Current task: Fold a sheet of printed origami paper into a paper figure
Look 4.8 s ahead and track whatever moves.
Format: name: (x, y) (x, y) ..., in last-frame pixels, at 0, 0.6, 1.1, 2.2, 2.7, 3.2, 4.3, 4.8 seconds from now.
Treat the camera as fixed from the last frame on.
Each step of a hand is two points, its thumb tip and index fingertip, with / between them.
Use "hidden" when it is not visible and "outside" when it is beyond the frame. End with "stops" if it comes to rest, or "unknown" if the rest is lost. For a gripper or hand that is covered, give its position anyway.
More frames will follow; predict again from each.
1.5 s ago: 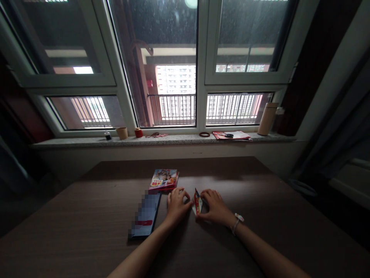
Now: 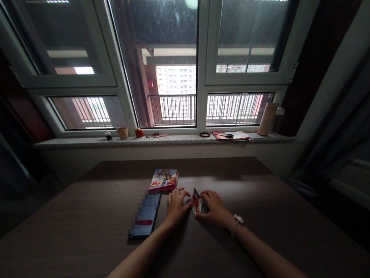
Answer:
right hand: (197, 217)/(198, 198) (202, 201)/(199, 198) (201, 203)/(199, 202) (200, 215)/(198, 202) (200, 217)/(198, 202) (200, 220)/(198, 202) (202, 201)/(203, 203) (203, 201)/(203, 203)

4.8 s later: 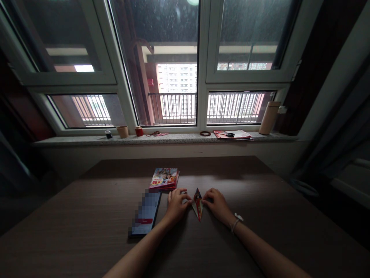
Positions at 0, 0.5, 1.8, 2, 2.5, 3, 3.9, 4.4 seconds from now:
folded printed origami paper: (198, 205) (198, 206) (200, 212) stops
right hand: (203, 200)/(203, 202) (202, 201)/(203, 202) (202, 197)/(202, 197) (202, 197)/(201, 194) (201, 197)/(200, 199) stops

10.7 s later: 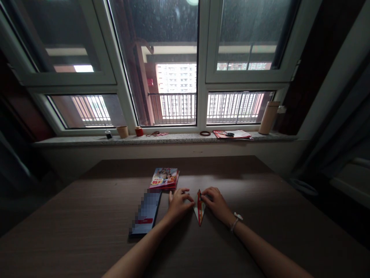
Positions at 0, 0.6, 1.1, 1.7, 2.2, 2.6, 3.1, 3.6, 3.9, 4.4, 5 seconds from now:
right hand: (202, 196)/(202, 197) (200, 201)/(201, 200) (204, 205)/(201, 205) (201, 204)/(200, 203) (198, 199)/(201, 201) (199, 199)/(200, 199) (201, 201)/(199, 199) (203, 201)/(199, 199) (203, 201)/(199, 200) (199, 201)/(199, 200) (199, 198)/(200, 199)

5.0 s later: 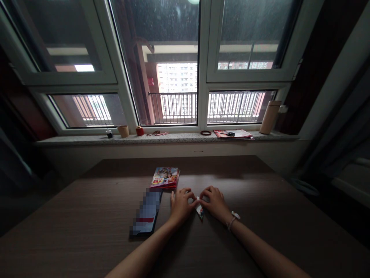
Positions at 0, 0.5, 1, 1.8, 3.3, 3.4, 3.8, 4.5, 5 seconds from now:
folded printed origami paper: (199, 208) (199, 207) (199, 206) (198, 204) (196, 199) stops
left hand: (199, 200)/(196, 201) (196, 201)/(196, 201) (193, 201)/(196, 199) (194, 203)/(194, 200) (198, 208)/(196, 198) (198, 211)/(195, 198) (198, 215)/(195, 197) (195, 201)/(195, 198) (195, 204)/(195, 198)
right hand: (199, 198)/(200, 199) (201, 200)/(200, 199) (203, 200)/(200, 199) (202, 204)/(200, 199) (200, 204)/(199, 199) (200, 205)/(199, 199) (199, 206)/(199, 199) (200, 213)/(199, 200) (201, 202)/(199, 200)

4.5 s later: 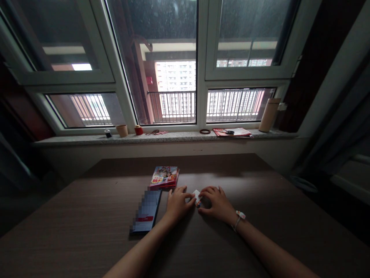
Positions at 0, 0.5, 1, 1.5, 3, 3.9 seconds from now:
left hand: (194, 199)/(194, 197) (195, 202)/(194, 196) (198, 207)/(195, 196) (198, 210)/(195, 196) (194, 199)/(193, 194) (193, 200)/(193, 195)
right hand: (200, 211)/(199, 198) (201, 200)/(199, 198) (200, 198)/(199, 197) (199, 201)/(199, 198) (202, 196)/(201, 197) (201, 199)/(201, 195)

